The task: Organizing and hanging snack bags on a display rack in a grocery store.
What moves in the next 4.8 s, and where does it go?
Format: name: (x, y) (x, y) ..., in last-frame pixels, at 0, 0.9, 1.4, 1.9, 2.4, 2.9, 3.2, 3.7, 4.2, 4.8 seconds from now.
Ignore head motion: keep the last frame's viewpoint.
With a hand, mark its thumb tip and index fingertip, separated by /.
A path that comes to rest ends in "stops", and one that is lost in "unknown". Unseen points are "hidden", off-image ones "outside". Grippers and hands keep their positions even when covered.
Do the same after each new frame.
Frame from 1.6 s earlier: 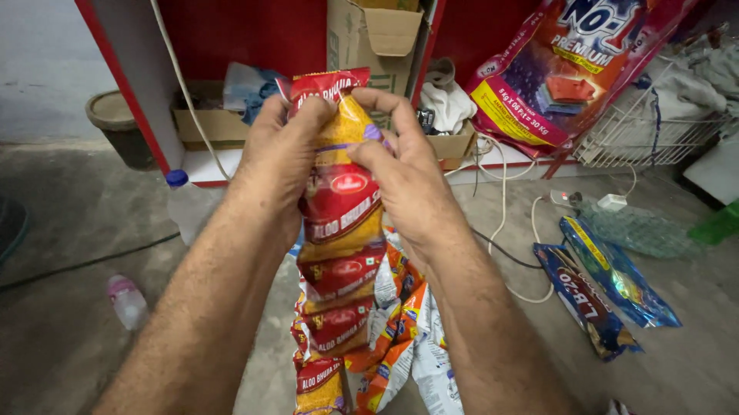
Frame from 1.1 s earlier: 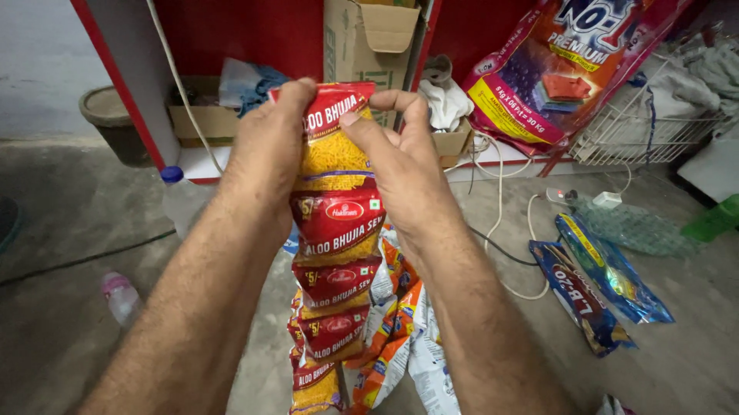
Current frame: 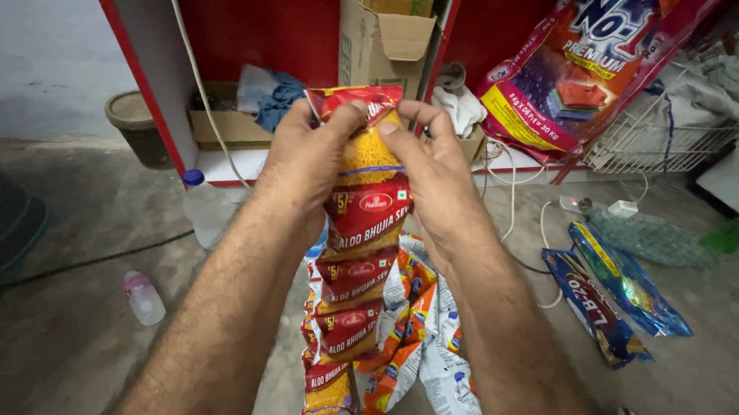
strip of red Aloo Bhujia snack packets: (358, 236) (361, 240) (360, 238) (382, 223) (391, 219) (410, 89) hidden hidden hidden hidden
left hand: (359, 106)/(351, 103) (357, 114)/(339, 107) (340, 108)/(329, 86) (371, 98)/(371, 100) (375, 94)/(362, 80) outside unknown
right hand: (390, 125)/(398, 107) (383, 157)/(393, 110) (367, 163)/(398, 98) (405, 144)/(412, 105) (408, 142)/(429, 99) outside unknown

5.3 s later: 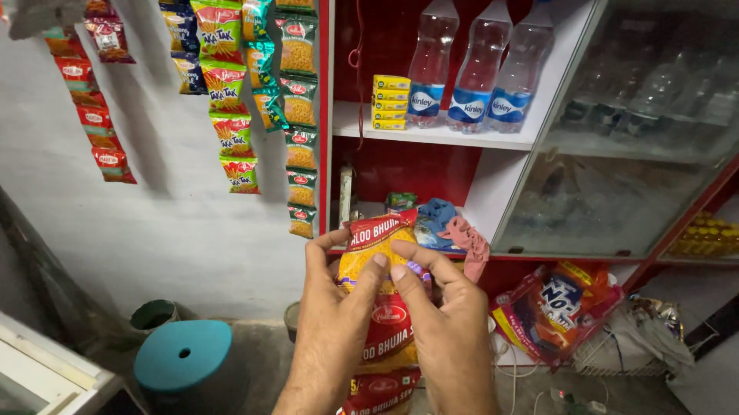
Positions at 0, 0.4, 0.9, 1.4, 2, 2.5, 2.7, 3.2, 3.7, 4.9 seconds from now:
strip of red Aloo Bhujia snack packets: (387, 317) (361, 308) (341, 314) (365, 325) (225, 306) (108, 291) (45, 272) (74, 194) (119, 119) (107, 97)
left hand: (378, 257)/(350, 230) (354, 244)/(330, 220) (331, 231)/(306, 212) (344, 258)/(341, 251) (274, 263)/(301, 267) (95, 234)/(138, 237) (41, 222)/(97, 224) (71, 182)/(115, 184) (117, 106)/(148, 119) (100, 12)/(117, 31)
right hand: (396, 267)/(392, 246) (371, 252)/(370, 236) (339, 259)/(351, 217) (376, 250)/(378, 211) (316, 250)/(308, 223) (76, 235)/(130, 179) outside/(63, 166) (24, 167)/(90, 114) (74, 85)/(133, 55) (81, 52)/outside

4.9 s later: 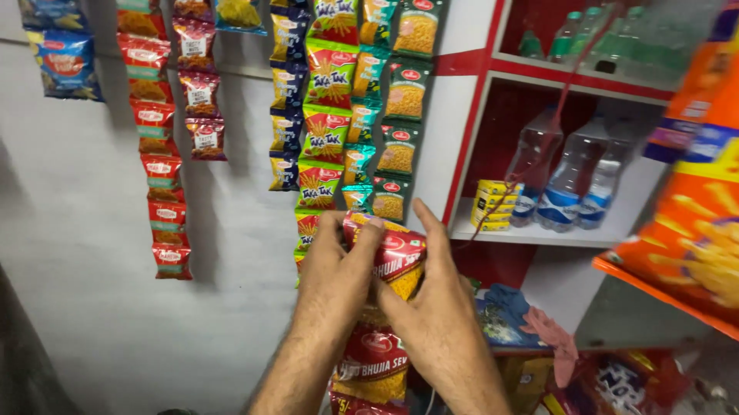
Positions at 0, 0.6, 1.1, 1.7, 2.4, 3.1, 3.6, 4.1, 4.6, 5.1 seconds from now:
strip of red Aloo Bhujia snack packets: (379, 317) (363, 259) (364, 194) (370, 154) (371, 157) (376, 151) (399, 135) (423, 134) (442, 133) (469, 140)
left hand: (375, 221)/(360, 226) (358, 181)/(360, 198) (360, 139)/(362, 148) (370, 110)/(372, 120) (367, 119)/(368, 124) (375, 115)/(379, 123) (399, 106)/(407, 110) (423, 107)/(433, 115) (443, 107)/(453, 109) (472, 108)/(488, 113)
right hand: (366, 273)/(422, 195) (359, 220)/(386, 186) (361, 154)/(383, 137) (370, 126)/(383, 108) (372, 132)/(377, 117) (378, 131)/(384, 112) (401, 119)/(416, 98) (429, 121)/(447, 95) (453, 122)/(473, 98) (483, 125)/(511, 97)

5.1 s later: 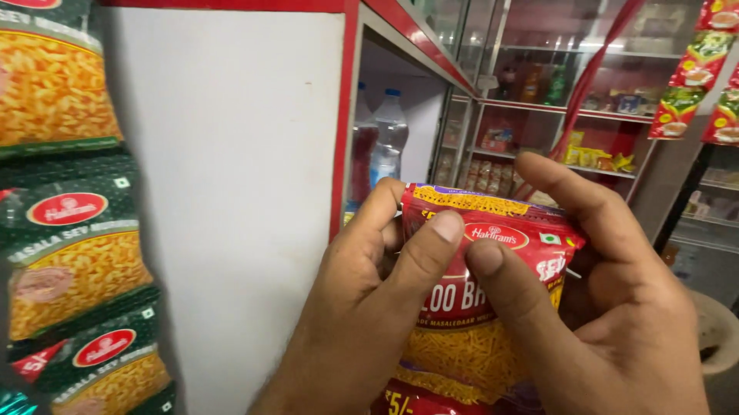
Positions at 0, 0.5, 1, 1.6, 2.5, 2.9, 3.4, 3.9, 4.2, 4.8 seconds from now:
strip of red Aloo Bhujia snack packets: (468, 311) (532, 308) (570, 314) (596, 332) (612, 345) (613, 350) (623, 368) (628, 380) (635, 375) (640, 384)
left hand: (443, 214)/(462, 212) (521, 216)/(529, 215) (557, 220)/(564, 226) (582, 244)/(596, 248) (599, 255)/(617, 255) (604, 256)/(620, 259) (626, 284)/(637, 293) (638, 286)/(647, 299) (643, 282)/(662, 294) (642, 292)/(664, 298)
right hand: (486, 256)/(523, 167) (556, 240)/(558, 198) (571, 256)/(596, 201) (609, 262)/(621, 215) (625, 282)/(638, 231) (618, 296)/(641, 235) (635, 319)/(657, 263) (642, 323)/(676, 271) (647, 324)/(682, 265) (648, 330)/(687, 269)

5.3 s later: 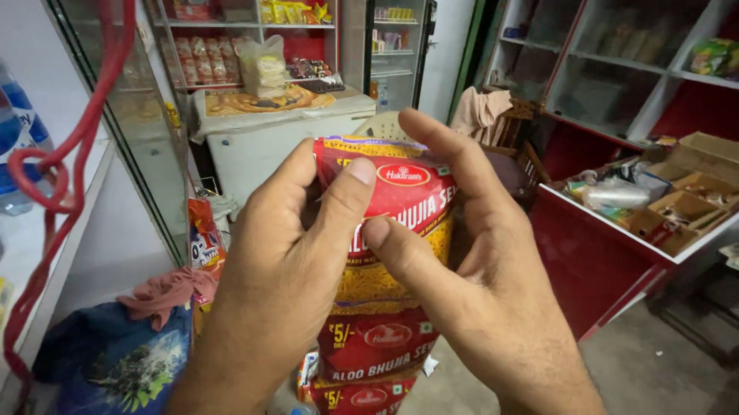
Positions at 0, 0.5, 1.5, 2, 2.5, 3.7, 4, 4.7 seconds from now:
strip of red Aloo Bhujia snack packets: (379, 279) (397, 313) (458, 372) (511, 394) outside (522, 398) (512, 385) (444, 308)
left hand: (362, 167)/(379, 172) (390, 213)/(408, 209) (467, 274)/(478, 272) (520, 285)/(527, 280) (680, 361)/(691, 332) (535, 291)/(544, 293) (527, 285)/(535, 284) (434, 210)/(441, 182)
right hand: (370, 229)/(400, 125) (404, 260)/(429, 175) (471, 332)/(496, 230) (522, 356)/(553, 248) outside/(729, 304) (530, 350)/(578, 241) (520, 344)/(565, 243) (446, 261)/(499, 164)

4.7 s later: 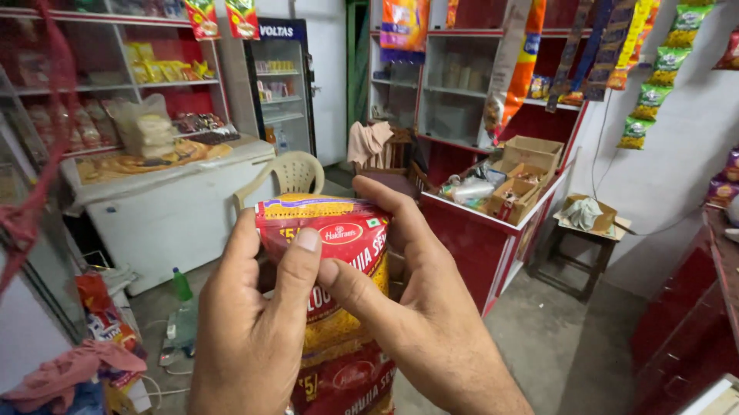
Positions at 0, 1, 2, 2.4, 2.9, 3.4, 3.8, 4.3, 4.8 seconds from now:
strip of red Aloo Bhujia snack packets: (335, 311) (322, 270) (339, 298) (344, 294) (356, 289) (320, 251) (315, 197) (336, 164) (335, 136)
left hand: (308, 237)/(312, 213) (301, 238)/(303, 200) (324, 223)/(328, 205) (333, 243)/(331, 202) (339, 246)/(335, 204) (297, 212)/(298, 166) (291, 167)/(281, 132) (320, 168)/(288, 121) (318, 138)/(289, 92)
right hand: (322, 274)/(351, 189) (338, 242)/(335, 178) (344, 237)/(336, 177) (357, 250)/(347, 189) (362, 254)/(356, 187) (325, 242)/(319, 165) (315, 196)/(329, 113) (348, 177)/(355, 103) (373, 113)/(369, 69)

